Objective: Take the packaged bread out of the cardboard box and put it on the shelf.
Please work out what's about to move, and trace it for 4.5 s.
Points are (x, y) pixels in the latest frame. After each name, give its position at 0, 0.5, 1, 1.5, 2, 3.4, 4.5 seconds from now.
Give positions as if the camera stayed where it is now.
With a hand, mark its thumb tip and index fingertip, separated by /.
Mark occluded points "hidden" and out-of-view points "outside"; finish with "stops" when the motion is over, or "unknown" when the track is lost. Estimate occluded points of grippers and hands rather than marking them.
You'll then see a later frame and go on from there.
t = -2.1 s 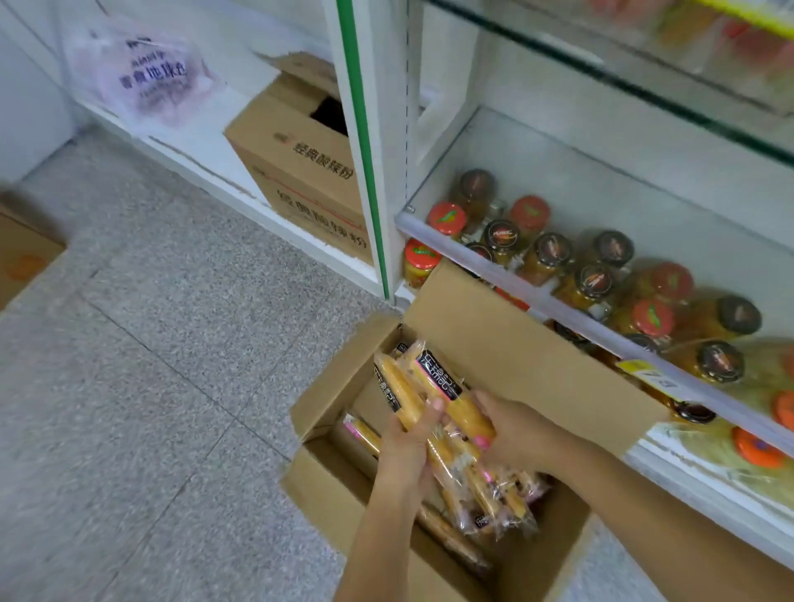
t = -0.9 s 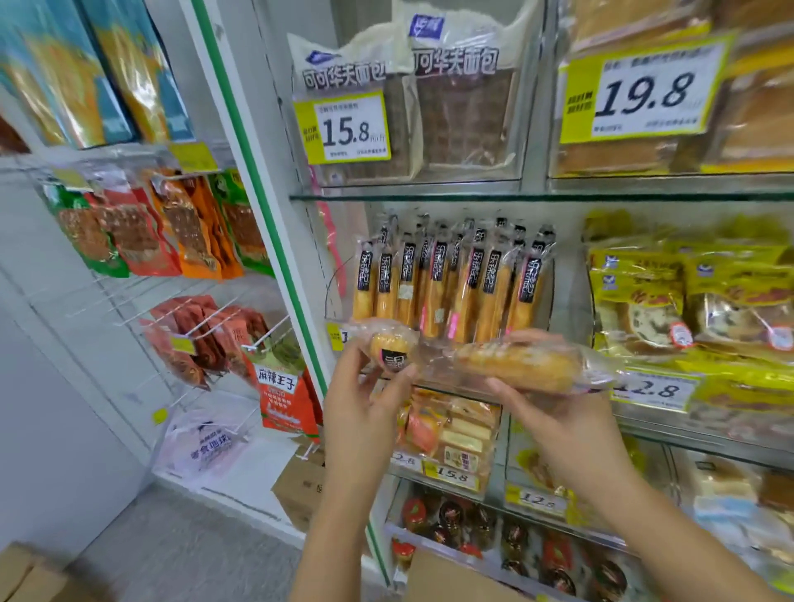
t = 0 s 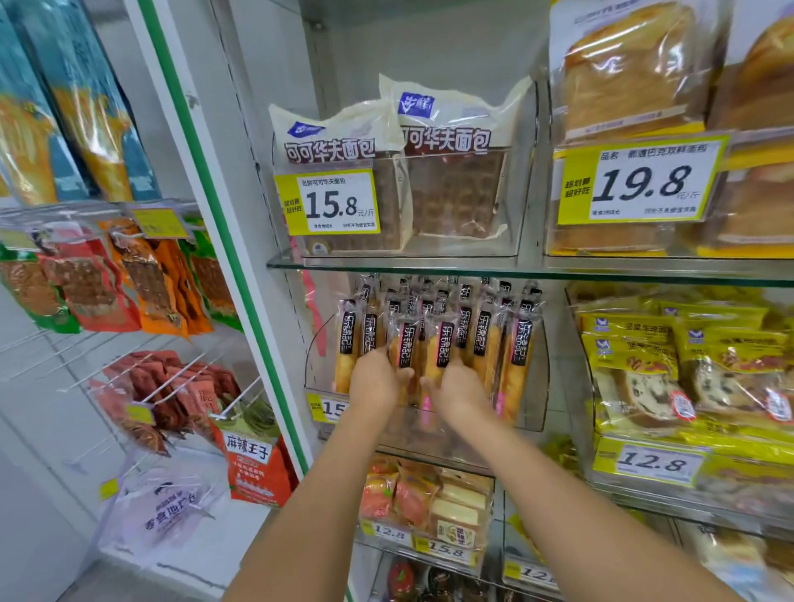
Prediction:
wrapped bread stick: (438, 357) (439, 358) (436, 374) stops
wrapped bread stick: outside outside outside outside outside outside (379, 556)
wrapped bread stick: hidden hidden hidden hidden hidden outside (517, 556)
left hand: (408, 367)/(392, 358) (392, 375)/(389, 368) (368, 585)/(364, 597) outside outside outside (414, 584)/(412, 541)
right hand: (424, 373)/(443, 373) (434, 368)/(451, 356) (407, 518)/(420, 548) outside outside outside (503, 594)/(512, 572)

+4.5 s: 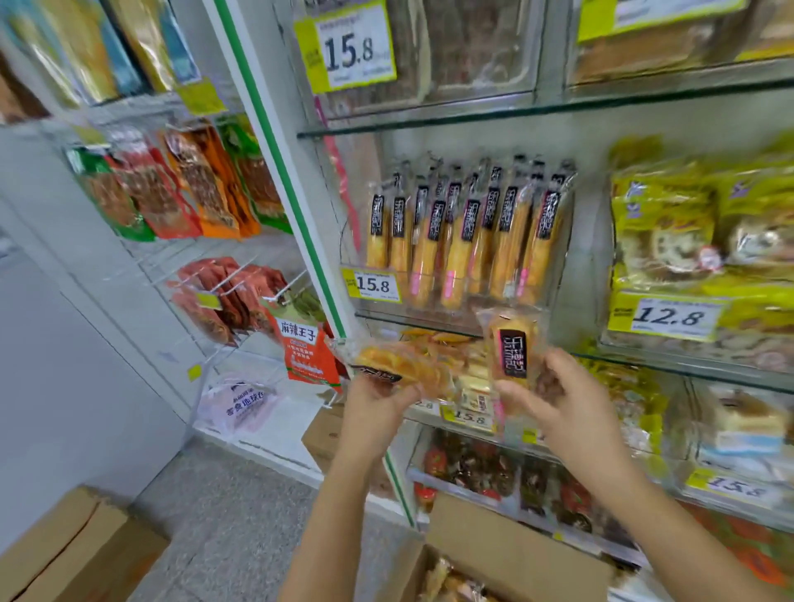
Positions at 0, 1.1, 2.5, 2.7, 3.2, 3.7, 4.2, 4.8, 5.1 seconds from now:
wrapped bread stick: (397, 367) (475, 242) hidden hidden hidden hidden hidden hidden hidden
wrapped bread stick: (512, 360) (504, 246) hidden hidden hidden hidden hidden hidden hidden
wrapped bread stick: hidden hidden hidden hidden (457, 599) (457, 599) outside (466, 580) (465, 567)
wrapped bread stick: hidden hidden hidden hidden (479, 594) (479, 594) outside (488, 552) (480, 519)
left hand: (426, 390)/(426, 361) (465, 262)/(460, 258) (420, 559)/(415, 577) outside outside outside/(467, 596) outside (457, 587)/(461, 587) (444, 540)/(459, 540)
right hand: (497, 384)/(508, 374) (513, 257)/(526, 246) (494, 564)/(508, 570) outside outside/(485, 586) outside/(508, 598) outside (503, 599)/(510, 581) (493, 564)/(500, 544)

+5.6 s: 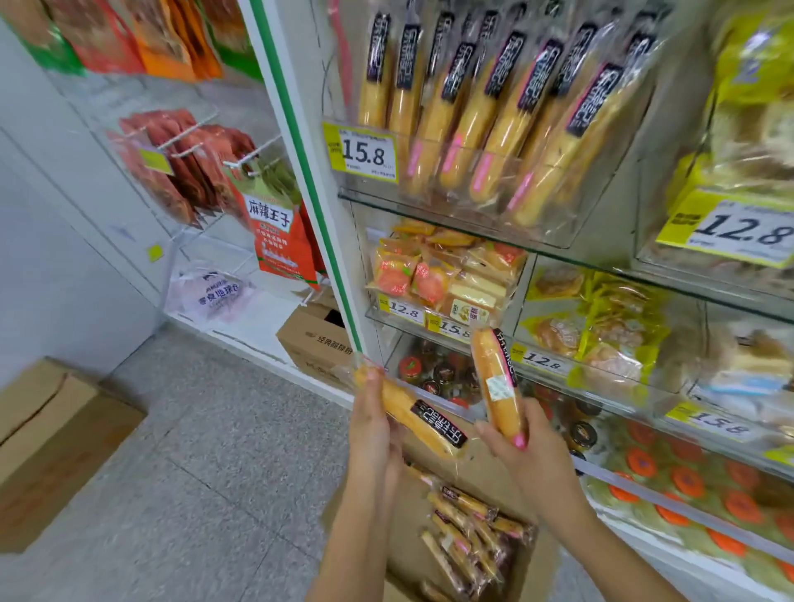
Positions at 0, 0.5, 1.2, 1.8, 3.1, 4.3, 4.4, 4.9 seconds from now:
wrapped bread stick: (416, 416) (449, 304) (397, 154) (342, 22) (361, 42) hidden hidden hidden
wrapped bread stick: (499, 382) (594, 291) (498, 97) (459, 31) (400, 75) hidden hidden hidden
left hand: (376, 371)/(394, 370) (410, 317)/(406, 295) (425, 281)/(433, 243) (374, 86)/(370, 31) (366, 100)/(346, 86) (400, 507)/(396, 503) (407, 521)/(403, 520) (442, 538)/(436, 539)
right hand: (476, 423)/(496, 425) (523, 329)/(544, 316) (443, 148)/(472, 149) (438, 60)/(462, 29) (384, 117)/(419, 92) (460, 487)/(469, 489) (465, 498)/(476, 493) (463, 510)/(461, 490)

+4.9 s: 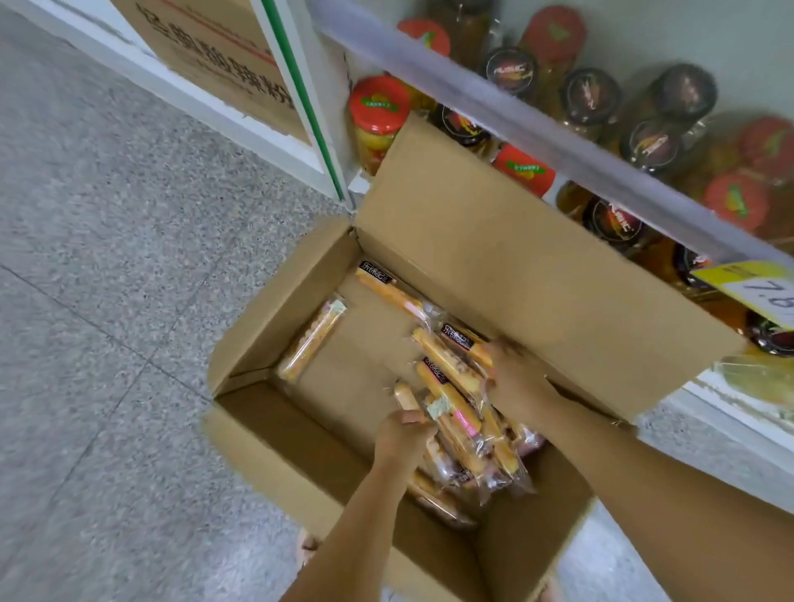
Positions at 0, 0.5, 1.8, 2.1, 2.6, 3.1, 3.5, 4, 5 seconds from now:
wrapped bread stick: (449, 397) (469, 419) hidden hidden hidden hidden hidden hidden hidden
left hand: (437, 424)/(423, 417) (453, 411)/(461, 420) unknown
right hand: (486, 380)/(485, 342) (470, 377)/(477, 395) unknown

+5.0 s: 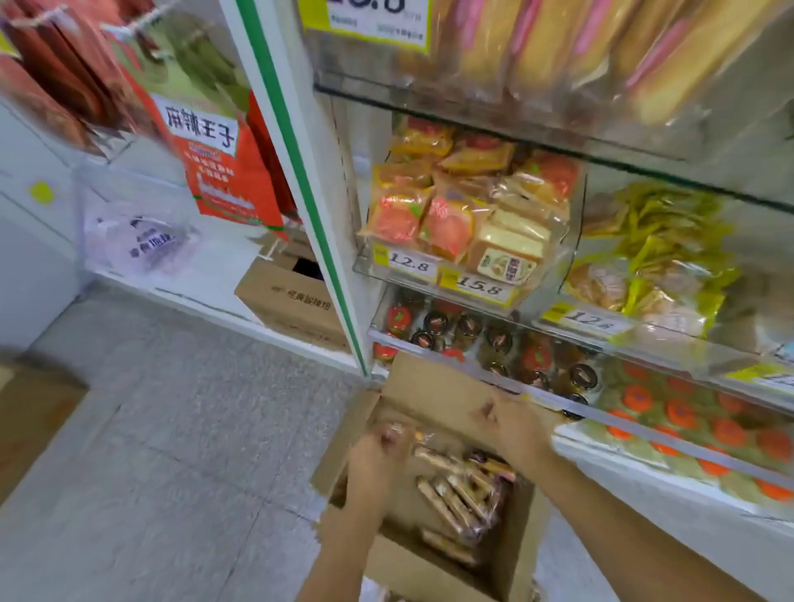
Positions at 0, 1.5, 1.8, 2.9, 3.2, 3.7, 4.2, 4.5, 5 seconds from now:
wrapped bread stick: hidden (440, 475) (448, 485) (439, 238) hidden outside outside outside outside
wrapped bread stick: (493, 467) (490, 471) (488, 459) (698, 271) hidden outside outside outside outside
left hand: (405, 429)/(399, 450) (445, 477)/(444, 474) (453, 467)/(462, 481) (454, 274)/(436, 229) unknown
right hand: (472, 406)/(481, 417) (499, 489)/(506, 478) (500, 483)/(506, 463) (616, 330)/(637, 321) unknown

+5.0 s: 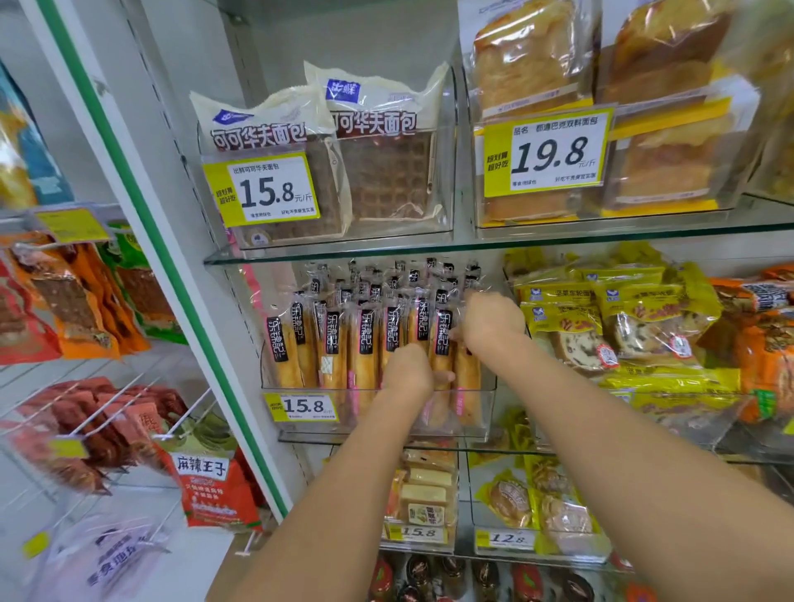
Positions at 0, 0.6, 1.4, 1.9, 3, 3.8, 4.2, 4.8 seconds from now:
wrapped bread stick: (469, 366) (477, 331) stops
wrapped bread stick: hidden outside outside outside outside outside (330, 456) (359, 348)
wrapped bread stick: outside outside outside outside outside (474, 595) (505, 419) (432, 349)
left hand: (451, 374)/(421, 373) (414, 547)/(405, 558) outside outside outside outside (368, 477)/(353, 447) (382, 352)/(358, 324)
right hand: (465, 324)/(473, 309) (419, 511)/(447, 530) outside outside outside outside/(464, 594) (470, 445)/(482, 405) (410, 345)/(436, 341)

